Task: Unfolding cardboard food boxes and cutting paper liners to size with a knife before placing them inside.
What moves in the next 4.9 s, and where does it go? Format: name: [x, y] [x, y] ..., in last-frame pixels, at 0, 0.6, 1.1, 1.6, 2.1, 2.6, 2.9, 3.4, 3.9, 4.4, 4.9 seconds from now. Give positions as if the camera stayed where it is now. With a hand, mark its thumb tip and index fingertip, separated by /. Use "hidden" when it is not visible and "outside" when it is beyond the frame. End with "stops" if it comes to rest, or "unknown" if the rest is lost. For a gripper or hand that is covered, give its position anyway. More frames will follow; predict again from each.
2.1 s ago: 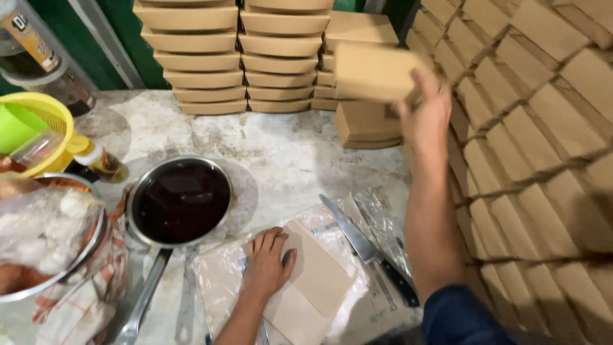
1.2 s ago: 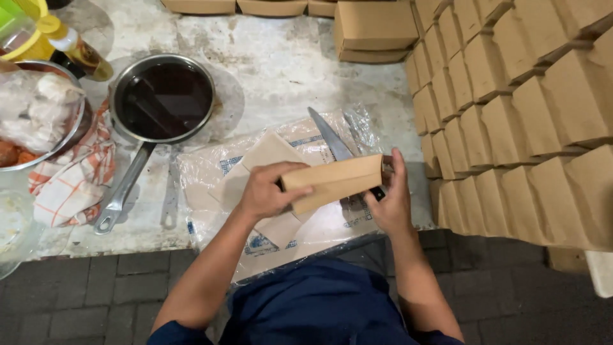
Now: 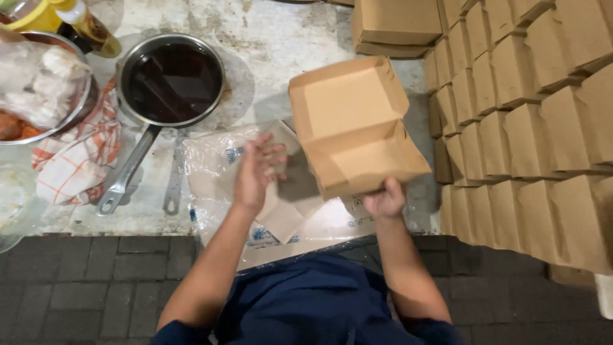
brown cardboard food box: [354, 129] [407, 121] [364, 139] [318, 156] [314, 167] [313, 160] [324, 171] [324, 179] [324, 181] [327, 182] [328, 184]
beige paper liner: [292, 168] [293, 168] [275, 154] [317, 180] [320, 195] [354, 179] [329, 210] [325, 203] [317, 209] stops
left hand: [246, 141]/[270, 135] [281, 172]/[256, 141] [253, 149]/[249, 135] [341, 198]/[347, 187] [350, 222]/[348, 208] [294, 190]/[271, 162] [312, 215]/[294, 191] [283, 216]/[276, 199] [279, 213]/[280, 215] [284, 211]/[279, 203] [273, 223]/[278, 194]
right hand: [393, 179]/[391, 151] [436, 178]/[431, 163] [385, 195]/[405, 171] [336, 228]/[358, 190] [358, 206]/[360, 211] [374, 205]/[375, 198] [357, 215]/[354, 211] [357, 227]/[375, 202] [348, 237]/[346, 224] [341, 237]/[347, 223] [345, 241]/[346, 207]

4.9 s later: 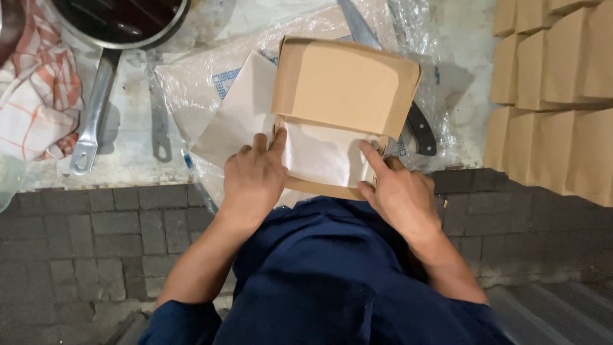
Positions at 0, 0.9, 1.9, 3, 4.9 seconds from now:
brown cardboard food box: [341, 117] [337, 116] [348, 129] [335, 107] outside
left hand: [277, 171]/[280, 135] [270, 156]/[278, 129] [311, 175]/[307, 135] [334, 169]/[331, 127] outside
right hand: [362, 188]/[364, 147] [357, 182]/[372, 139] [389, 132]/[416, 96] [364, 213]/[372, 125] [337, 168]/[331, 159]

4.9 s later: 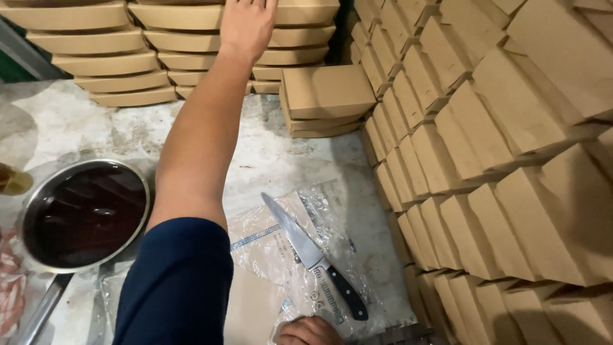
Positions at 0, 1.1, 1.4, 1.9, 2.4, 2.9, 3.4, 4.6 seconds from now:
brown cardboard food box: hidden outside outside [231, 223] [224, 265] stops
beige paper liner sheet: [251, 307] [251, 307] [251, 307] [251, 307] [227, 315] [247, 315] [237, 337] [246, 329]
left hand: [261, 18]/outside outside [202, 273]/[222, 273] [186, 149]/[192, 167] [204, 267]/[191, 239] [193, 292]/[196, 284] [168, 334]/[183, 317] outside/[225, 324]
right hand: outside/[275, 340] [346, 334]/[345, 293] [353, 341]/[319, 325] [302, 344]/[298, 323] [269, 319]/[285, 271] [290, 290]/[299, 288] outside outside

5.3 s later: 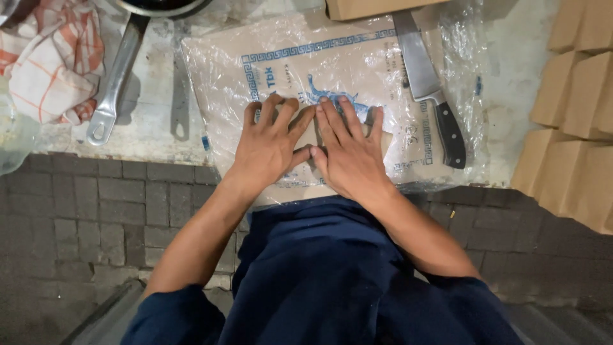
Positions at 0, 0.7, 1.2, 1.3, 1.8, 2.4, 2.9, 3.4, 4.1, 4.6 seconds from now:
black-handled kitchen knife: [425, 84] [425, 84] [428, 90] [423, 88] [449, 196] [400, 230] [392, 221] [363, 175] [414, 192] [414, 232]
beige paper liner sheet: [321, 139] [327, 143] [312, 117] [312, 117] [302, 111] [307, 105] [330, 123] [329, 122] [322, 127] [320, 124]
left hand: [315, 146]/[315, 106] [297, 149]/[281, 97] [274, 106]/[254, 54] [307, 114]/[292, 82] [335, 168]/[331, 154] [333, 160]/[323, 160] [359, 189]/[352, 155] [367, 150]/[340, 96] [348, 193]/[355, 158] [346, 181]/[322, 172]
right hand: [314, 147]/[318, 109] [377, 169]/[386, 130] [429, 126]/[453, 96] [428, 125]/[450, 97] [440, 243]/[435, 244] [409, 265]/[416, 269] [398, 255]/[403, 260] [358, 199]/[366, 213] [410, 230]/[401, 229] [419, 270]/[409, 267]

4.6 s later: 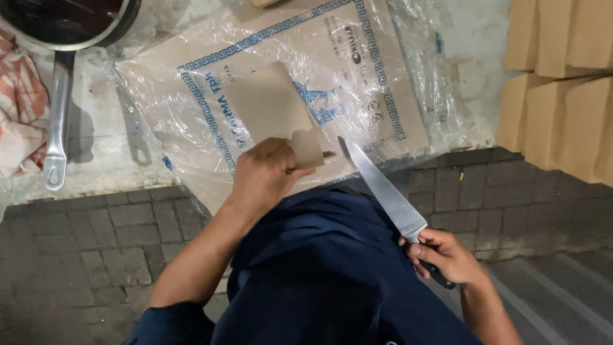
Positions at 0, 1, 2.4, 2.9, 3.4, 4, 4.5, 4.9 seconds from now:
brown cardboard food box: [266, 3] [266, 3] [266, 3] [266, 3] outside [306, 77] stops
black-handled kitchen knife: [398, 211] [356, 177] [434, 80] [439, 29] [450, 35] stops
beige paper liner sheet: [273, 120] [304, 128] [256, 101] [117, 82] [211, 62] [318, 124] [318, 136] [295, 147]
left hand: [316, 173]/[286, 169] [329, 122]/[316, 71] [217, 74]/[205, 49] [55, 61]/[41, 34] [132, 95]/[119, 72] [260, 136]/[241, 113] [243, 151]/[253, 148] [239, 130]/[249, 141]
right hand: [412, 249]/[403, 247] [363, 210]/[374, 220] [440, 127]/[461, 97] [418, 54]/outside [348, 66]/[346, 54] [346, 169]/[345, 166] [376, 145]/[423, 107] [378, 138]/[368, 147]

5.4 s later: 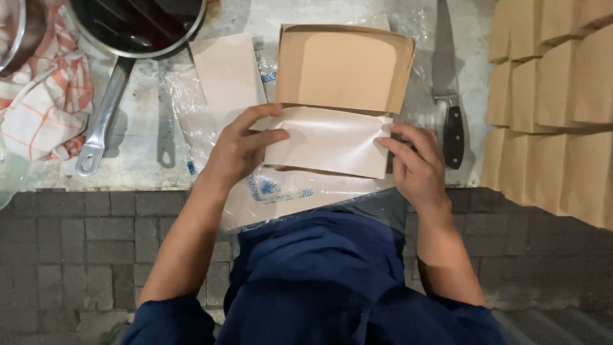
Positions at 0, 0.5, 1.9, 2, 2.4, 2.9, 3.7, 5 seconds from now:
brown cardboard food box: [341, 98] [344, 99] [349, 108] [348, 108] [349, 106] [345, 109] [356, 154] [357, 107]
left hand: [269, 131]/[289, 135] [278, 131]/[289, 142] [295, 142]/[300, 132] [291, 145]/[294, 137] [292, 147]/[293, 143] [301, 94]/[277, 72] [304, 185]/[316, 142] [347, 186]/[319, 135]
right hand: [398, 142]/[380, 143] [365, 164]/[367, 161] [360, 174]/[369, 133] [364, 170]/[370, 131] [373, 173]/[385, 136] [372, 169]/[384, 139] [378, 152]/[429, 114] [359, 182]/[362, 163]

